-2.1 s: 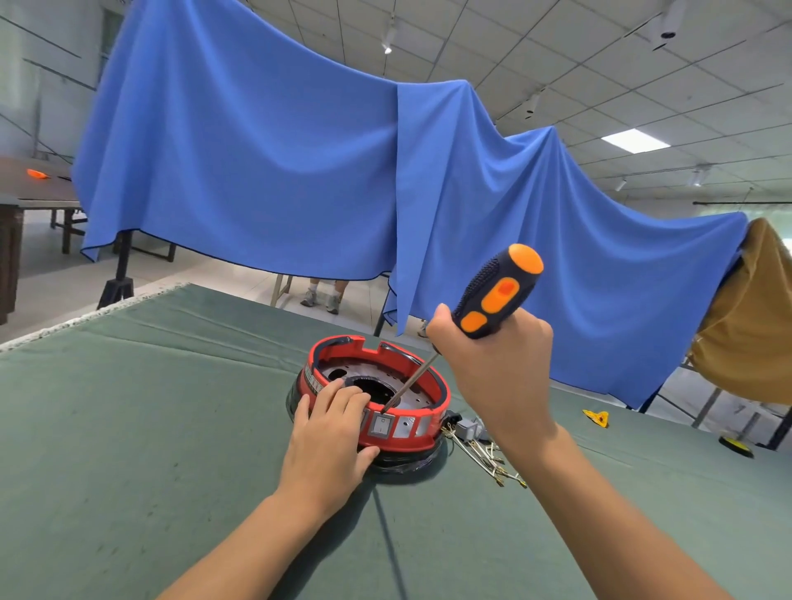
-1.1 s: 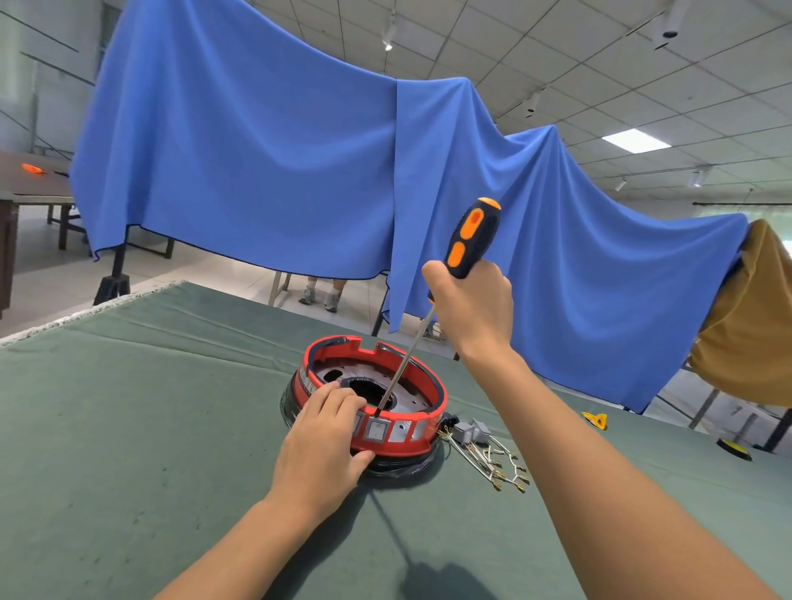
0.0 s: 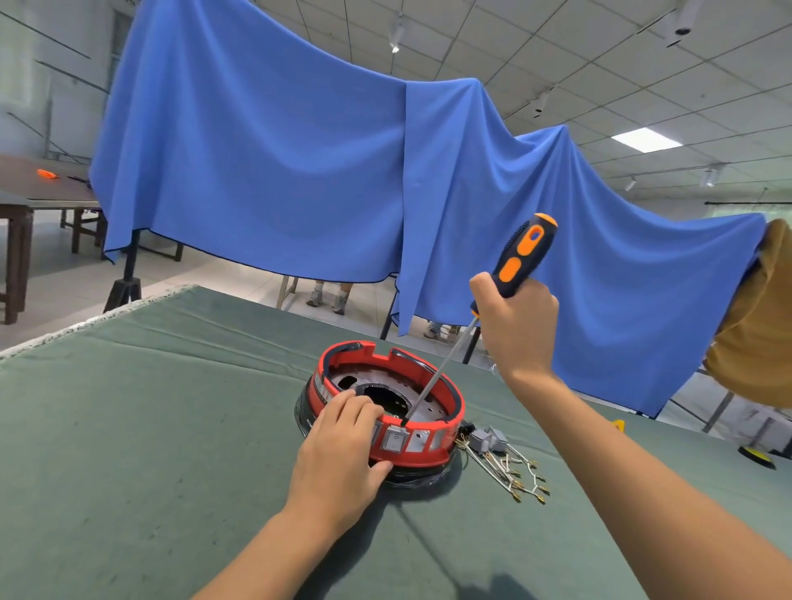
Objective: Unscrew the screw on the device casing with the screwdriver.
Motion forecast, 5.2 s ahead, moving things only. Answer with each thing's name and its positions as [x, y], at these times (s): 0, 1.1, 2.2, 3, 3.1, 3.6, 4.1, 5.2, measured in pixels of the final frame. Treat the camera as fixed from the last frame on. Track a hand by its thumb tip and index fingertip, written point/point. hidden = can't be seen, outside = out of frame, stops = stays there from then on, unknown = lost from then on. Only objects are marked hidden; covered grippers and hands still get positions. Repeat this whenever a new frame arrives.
black and orange screwdriver: [495, 294] [532, 301] [486, 311] [463, 286] [463, 288] [439, 294] [536, 356] [530, 469]
right hand: [481, 280]/[494, 311] [521, 290]/[522, 316] [468, 291]/[492, 327] [455, 266]/[457, 292] [454, 269]/[456, 292] [431, 282]/[434, 302] [544, 328]/[534, 355] [546, 464]/[527, 470]

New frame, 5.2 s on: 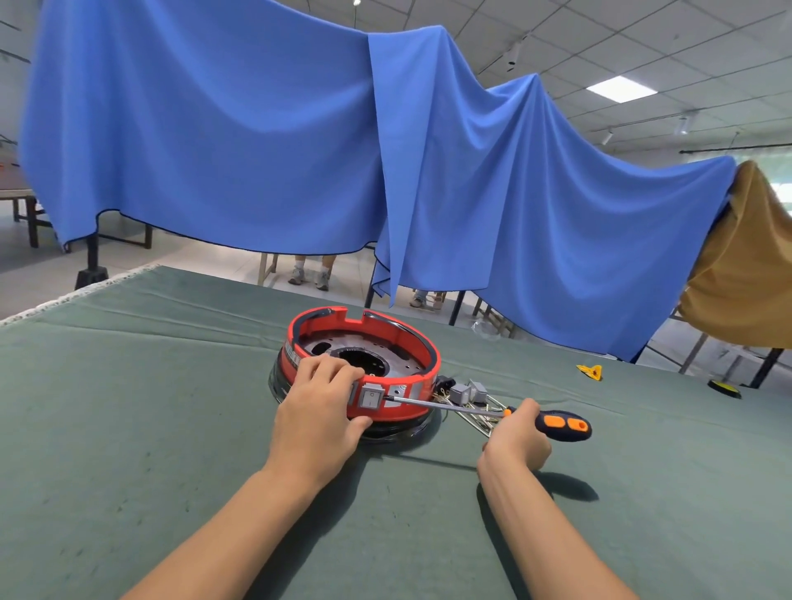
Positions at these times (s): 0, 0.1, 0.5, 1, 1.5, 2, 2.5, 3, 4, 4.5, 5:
black and orange screwdriver: [510, 414] [505, 411] [481, 398] [479, 392] [504, 415] [474, 393] [498, 411] [506, 420] [498, 415] [469, 396] [487, 408]
right hand: [525, 408]/[507, 416] [520, 403]/[502, 413] [505, 388]/[488, 400] [503, 382]/[484, 395] [528, 409]/[504, 417] [501, 380]/[474, 389] [527, 396]/[499, 405] [541, 408]/[511, 413] [533, 402]/[508, 410] [493, 377]/[469, 389] [517, 392]/[487, 399]

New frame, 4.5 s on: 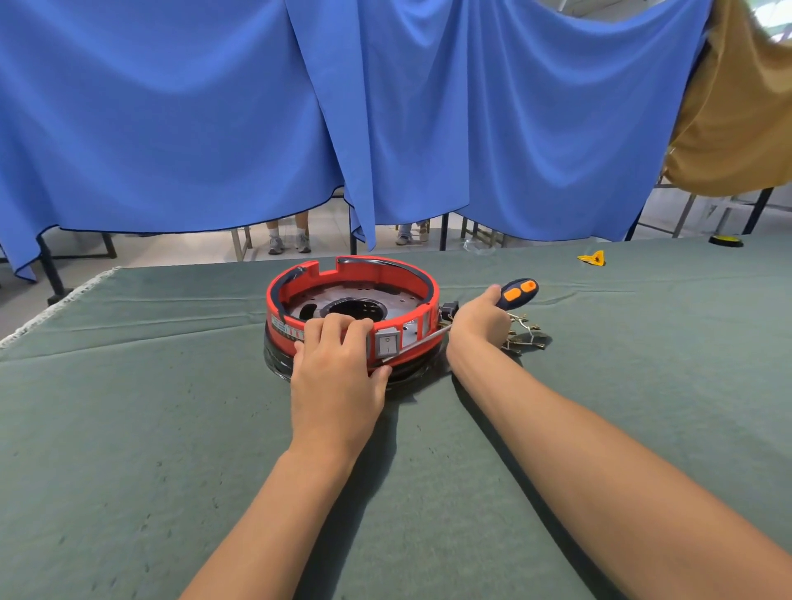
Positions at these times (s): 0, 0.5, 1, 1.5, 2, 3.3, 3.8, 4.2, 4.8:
black and orange screwdriver: [476, 315] [498, 323] [488, 324] [508, 331] [531, 334] [489, 362] [540, 349] [531, 330] [470, 229]
round red and black device casing: [353, 319] [357, 320] [357, 317] [358, 318] [360, 319] [361, 314] [361, 318] [369, 318] [369, 320]
small gray square switch: [387, 343] [387, 343] [387, 343] [391, 342] [388, 342] [426, 329] [513, 315] hidden hidden
left hand: [384, 374]/[367, 326] [384, 370]/[366, 321] [389, 372]/[375, 327] [383, 362]/[371, 325] [388, 365]/[378, 323] [429, 354]/[418, 312] [343, 344]/[346, 320] [362, 347]/[368, 320] [391, 363]/[374, 317]
right hand: [497, 289]/[475, 309] [525, 298]/[496, 313] [509, 302]/[488, 317] [512, 315]/[498, 325] [508, 315]/[519, 336] [429, 326]/[434, 329] [510, 310]/[522, 321] [508, 297]/[510, 307] [443, 223]/[483, 256]

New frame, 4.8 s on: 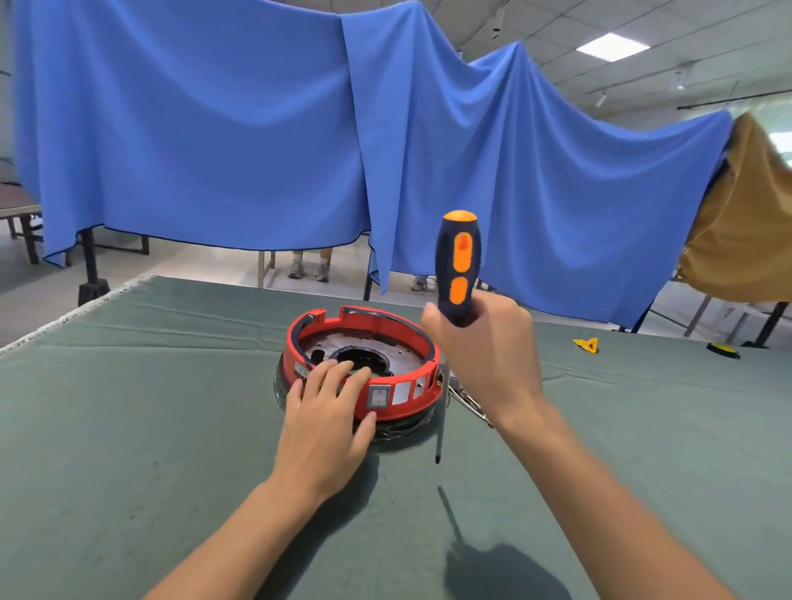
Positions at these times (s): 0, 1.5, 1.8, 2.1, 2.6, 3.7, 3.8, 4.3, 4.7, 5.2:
black and orange screwdriver: [453, 315] [466, 297] [432, 301] [428, 262] [395, 236] [432, 267] [435, 269] [381, 254] [331, 269] [404, 236]
left hand: [373, 412]/[366, 367] [373, 406]/[366, 367] [383, 407]/[370, 370] [382, 407]/[370, 372] [379, 420]/[367, 385] [380, 435]/[367, 388] [384, 423]/[370, 377] [385, 415]/[362, 369] [389, 439]/[358, 400] [384, 416]/[366, 376]
right hand: [432, 306]/[459, 339] [438, 282]/[451, 312] [411, 286]/[444, 321] [410, 244]/[436, 274] [386, 225]/[392, 244] [406, 272]/[431, 293] [405, 274]/[426, 298] [364, 254]/[391, 277] [317, 264]/[340, 286] [388, 240]/[408, 266]

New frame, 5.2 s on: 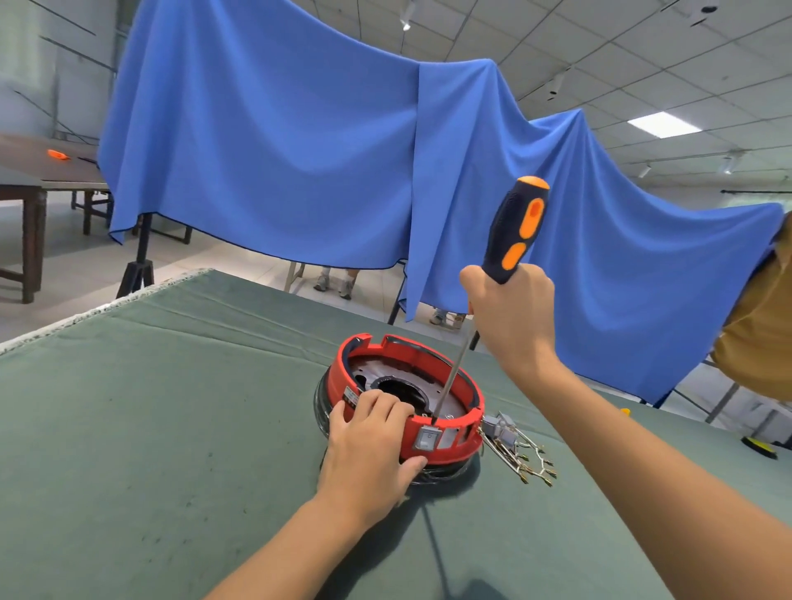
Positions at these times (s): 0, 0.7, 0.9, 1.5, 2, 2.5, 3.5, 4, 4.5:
black and orange screwdriver: [493, 282] [502, 296] [506, 291] [509, 295] [458, 267] [423, 284] [589, 445] [578, 487] [577, 493]
right hand: [474, 283]/[493, 310] [479, 292]/[494, 320] [486, 288]/[499, 317] [489, 291]/[499, 320] [448, 263]/[455, 288] [416, 284]/[423, 296] [583, 429]/[581, 440] [573, 473]/[569, 482] [569, 478]/[562, 484]

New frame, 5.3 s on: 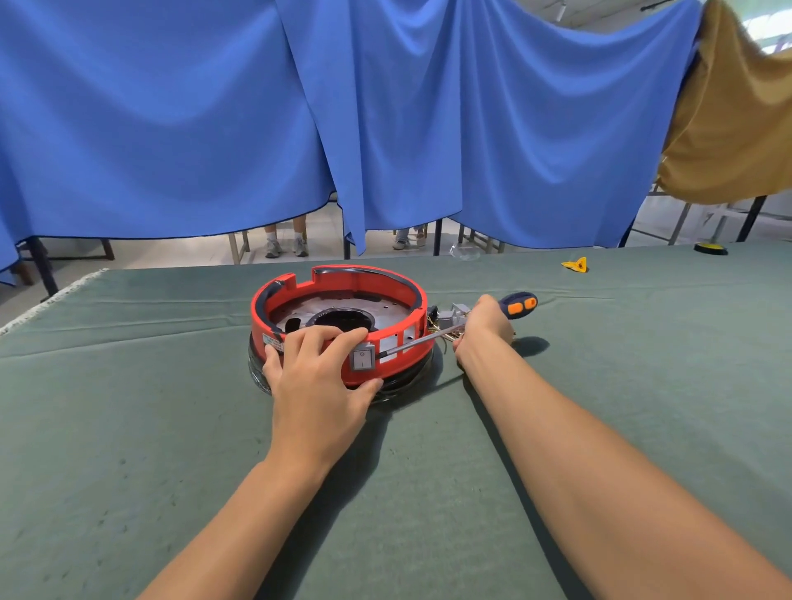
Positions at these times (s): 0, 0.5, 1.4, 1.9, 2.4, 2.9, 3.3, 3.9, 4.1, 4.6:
black and orange screwdriver: [470, 323] [492, 326] [493, 330] [460, 314] [499, 330] [512, 337] [514, 347] [515, 348] [496, 329] [459, 312]
right hand: [481, 304]/[473, 315] [489, 310]/[483, 320] [499, 315]/[489, 324] [458, 296]/[451, 306] [498, 312]/[488, 327] [511, 320]/[497, 330] [515, 330]/[500, 335] [514, 334]/[504, 341] [506, 313]/[486, 321] [472, 290]/[456, 304]

